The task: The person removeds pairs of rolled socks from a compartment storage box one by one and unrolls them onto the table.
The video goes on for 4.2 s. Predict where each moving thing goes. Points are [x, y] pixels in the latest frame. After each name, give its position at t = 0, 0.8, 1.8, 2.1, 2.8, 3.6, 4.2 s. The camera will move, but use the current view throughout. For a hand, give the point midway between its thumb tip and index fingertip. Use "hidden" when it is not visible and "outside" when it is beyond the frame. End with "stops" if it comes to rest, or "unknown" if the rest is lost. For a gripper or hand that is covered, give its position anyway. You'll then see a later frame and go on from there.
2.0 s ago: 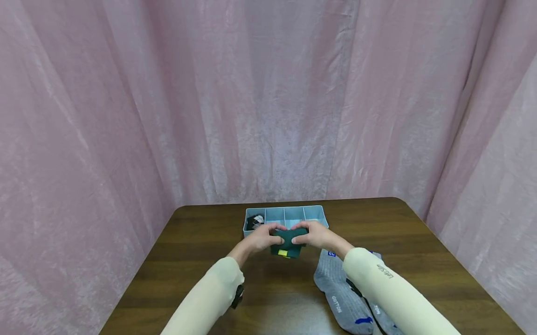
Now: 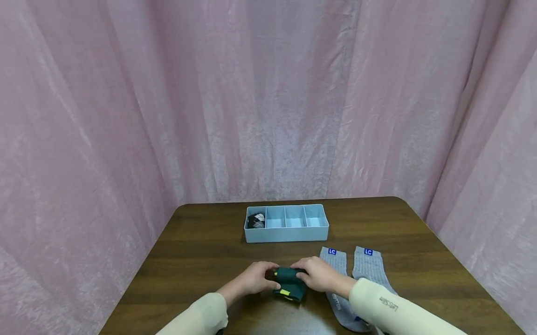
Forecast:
left hand: [278, 276] [277, 282] [279, 289] [280, 289] [280, 289] [278, 292] [275, 297]
right hand: [290, 270] [293, 265] [289, 261] [290, 254] [289, 257] [287, 256] [288, 249]

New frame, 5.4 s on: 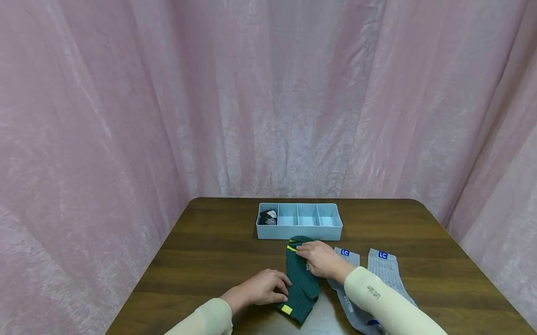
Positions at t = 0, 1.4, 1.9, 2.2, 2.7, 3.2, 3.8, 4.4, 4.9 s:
green sock with yellow marks: [301, 279] [280, 271] [281, 271] [279, 268] [278, 270] [278, 271] [280, 272] [282, 272] [286, 273]
green sock with yellow marks: [303, 282] [282, 279] [281, 278] [279, 277] [278, 278] [277, 279] [279, 282] stops
left hand: [285, 296] [253, 274] [256, 277] [252, 272] [251, 266] [253, 260] [267, 267] [272, 267] [276, 267]
right hand: [299, 254] [305, 260] [302, 261] [302, 264] [303, 275] [305, 285] [302, 289] [299, 299] [296, 312]

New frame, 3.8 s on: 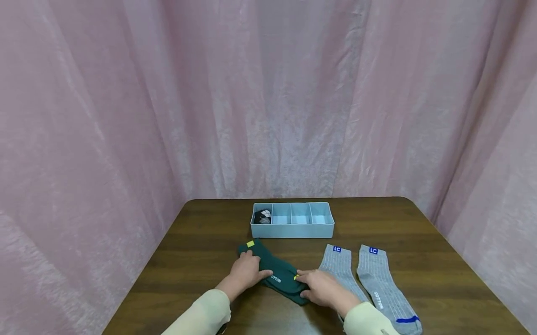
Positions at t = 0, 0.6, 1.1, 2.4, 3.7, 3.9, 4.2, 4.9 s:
green sock with yellow marks: [274, 269] [276, 269] [279, 270] [282, 268] [281, 273] [280, 272] [280, 272] [292, 273]
right hand: [295, 285] [293, 294] [290, 307] [277, 296] [290, 265] [290, 265] [288, 264] [302, 265]

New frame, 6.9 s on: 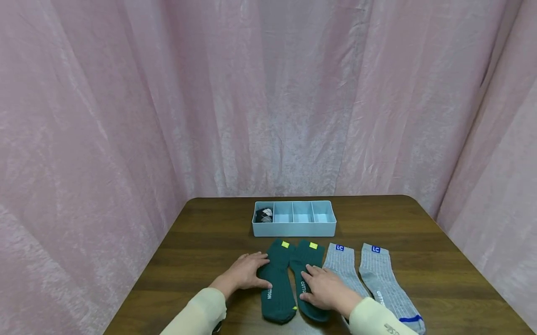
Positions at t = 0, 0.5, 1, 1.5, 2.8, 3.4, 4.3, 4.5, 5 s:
left hand: [269, 272] [268, 269] [265, 256] [263, 235] [264, 206] [265, 212] [266, 218] stops
right hand: [299, 285] [297, 282] [303, 256] [325, 232] [323, 215] stops

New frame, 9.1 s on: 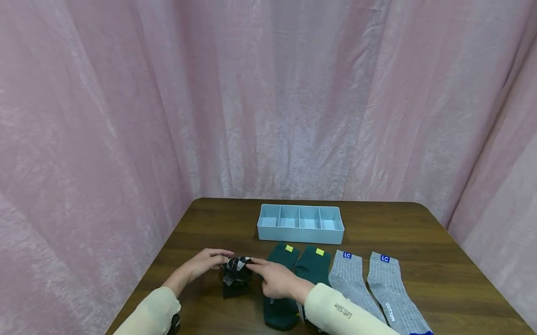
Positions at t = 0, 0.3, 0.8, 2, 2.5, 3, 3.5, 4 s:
left hand: [229, 255] [231, 258] [234, 258] [232, 252] [232, 248] [231, 247] [230, 246] [229, 239]
right hand: [253, 274] [251, 274] [235, 301] stops

